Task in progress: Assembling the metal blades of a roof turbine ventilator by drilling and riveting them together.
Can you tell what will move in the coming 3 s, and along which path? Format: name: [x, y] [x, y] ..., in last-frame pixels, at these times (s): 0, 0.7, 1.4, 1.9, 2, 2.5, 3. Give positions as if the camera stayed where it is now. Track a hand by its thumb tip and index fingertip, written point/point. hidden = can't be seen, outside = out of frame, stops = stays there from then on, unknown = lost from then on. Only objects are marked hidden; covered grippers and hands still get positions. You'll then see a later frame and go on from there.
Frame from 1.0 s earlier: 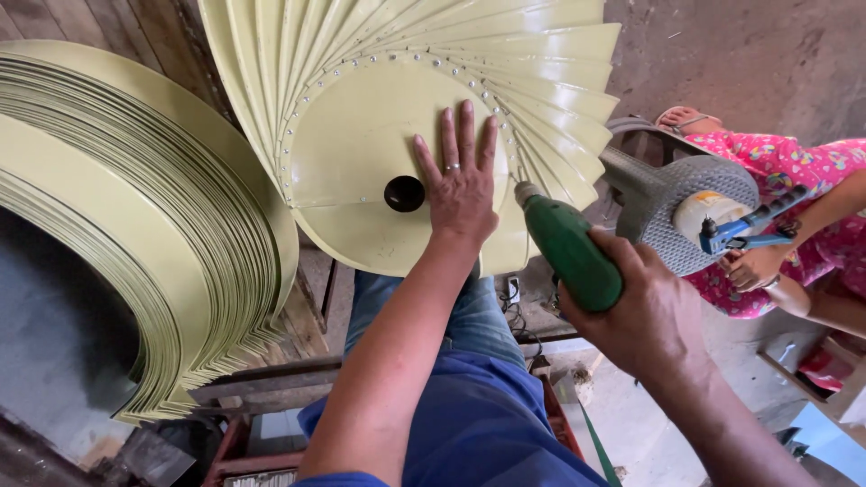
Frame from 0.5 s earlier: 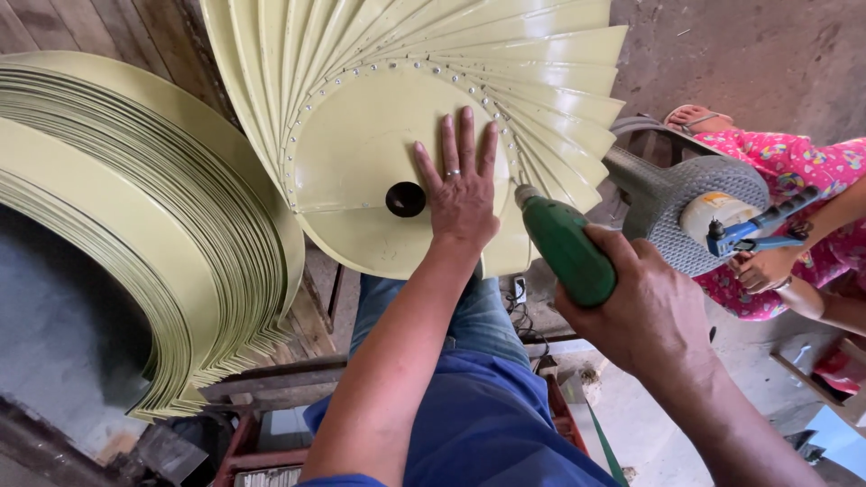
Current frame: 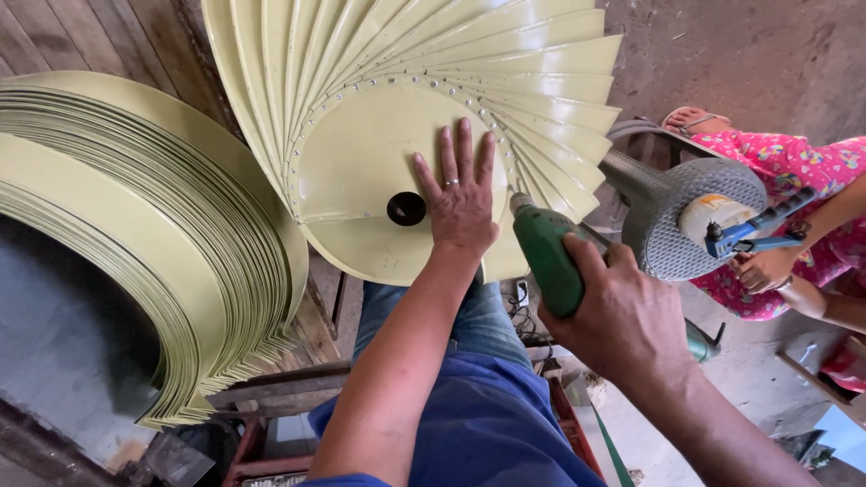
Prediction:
left hand: [479, 211]/[488, 132] [488, 217]/[491, 132] [494, 222]/[490, 132] [487, 219]/[490, 134] [490, 220]/[490, 132] [488, 219]/[489, 133] [481, 219]/[490, 132]

